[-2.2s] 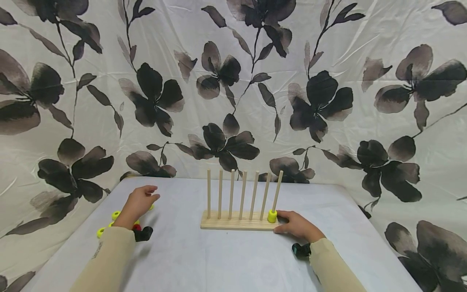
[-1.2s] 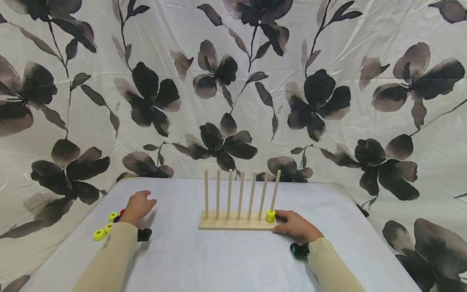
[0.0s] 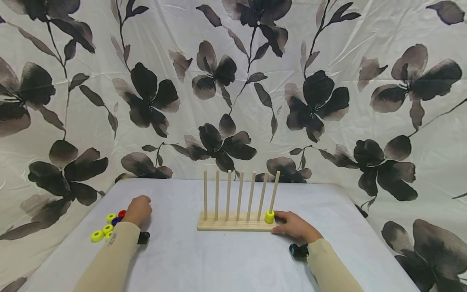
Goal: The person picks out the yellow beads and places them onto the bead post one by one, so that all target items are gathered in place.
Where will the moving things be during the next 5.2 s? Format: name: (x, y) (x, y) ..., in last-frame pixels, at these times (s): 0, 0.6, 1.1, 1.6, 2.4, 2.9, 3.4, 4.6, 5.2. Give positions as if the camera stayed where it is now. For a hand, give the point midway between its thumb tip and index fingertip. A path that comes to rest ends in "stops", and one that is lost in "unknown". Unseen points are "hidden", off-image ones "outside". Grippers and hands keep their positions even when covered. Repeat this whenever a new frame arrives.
yellow bead: hidden (149, 207) (152, 202) (161, 197) (172, 188) (175, 184) (180, 179) (192, 167) (204, 163)
left hand: (145, 205) (143, 207) (147, 203) (157, 196) (169, 186) (172, 182) (175, 178) (187, 165) (199, 162)

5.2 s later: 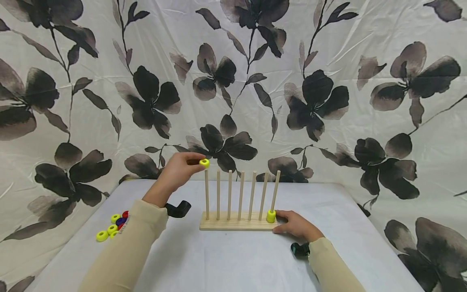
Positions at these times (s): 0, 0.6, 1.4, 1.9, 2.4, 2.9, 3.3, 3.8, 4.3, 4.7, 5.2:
yellow bead: (204, 163) (217, 162) (232, 163) (242, 164) (253, 165) (261, 165) (268, 166) (274, 167) (282, 168) (283, 169) (272, 208)
left hand: (199, 162) (212, 161) (227, 163) (237, 163) (248, 164) (255, 164) (262, 164) (267, 166) (271, 167) stops

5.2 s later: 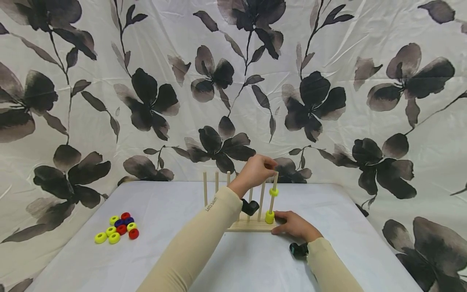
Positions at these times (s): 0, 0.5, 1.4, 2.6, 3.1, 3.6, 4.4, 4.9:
left hand: (270, 169) (265, 166) (236, 164) (197, 166) (179, 171) (161, 176) (139, 189) (135, 200)

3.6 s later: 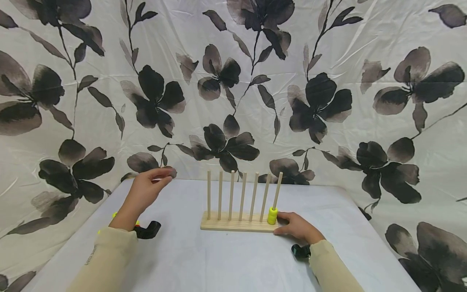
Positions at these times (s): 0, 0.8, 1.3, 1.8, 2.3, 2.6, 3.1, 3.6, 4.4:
left hand: (165, 174) (143, 186) (138, 197) (134, 208) (131, 217) (130, 219) (129, 221) stops

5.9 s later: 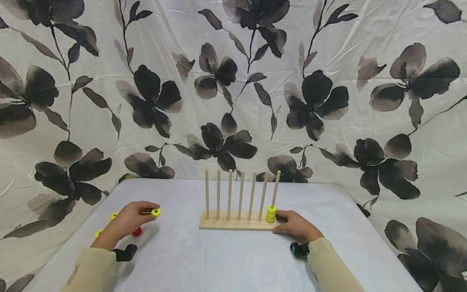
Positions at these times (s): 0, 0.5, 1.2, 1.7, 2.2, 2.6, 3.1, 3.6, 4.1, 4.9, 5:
yellow bead: (155, 213) (162, 210) (174, 206) (186, 202) (199, 199) (208, 197) (222, 193) (234, 188) (244, 184) (258, 174) (260, 172)
left hand: (153, 212) (160, 209) (171, 205) (182, 201) (194, 198) (202, 195) (216, 192) (229, 188) (238, 183) (252, 173) (254, 171)

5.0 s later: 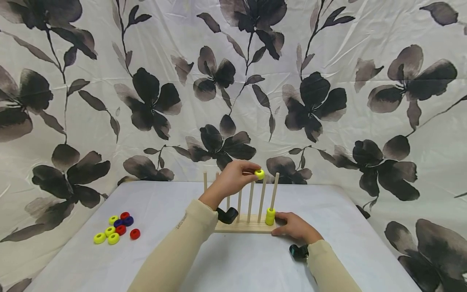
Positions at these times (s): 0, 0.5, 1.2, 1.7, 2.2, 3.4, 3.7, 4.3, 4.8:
yellow bead: (259, 174) (268, 170) (274, 169) (277, 170) (278, 171) (271, 207) stops
left hand: (253, 173) (261, 169) (268, 168) (271, 169) (271, 170) (254, 164) (244, 164) (220, 165) (202, 166)

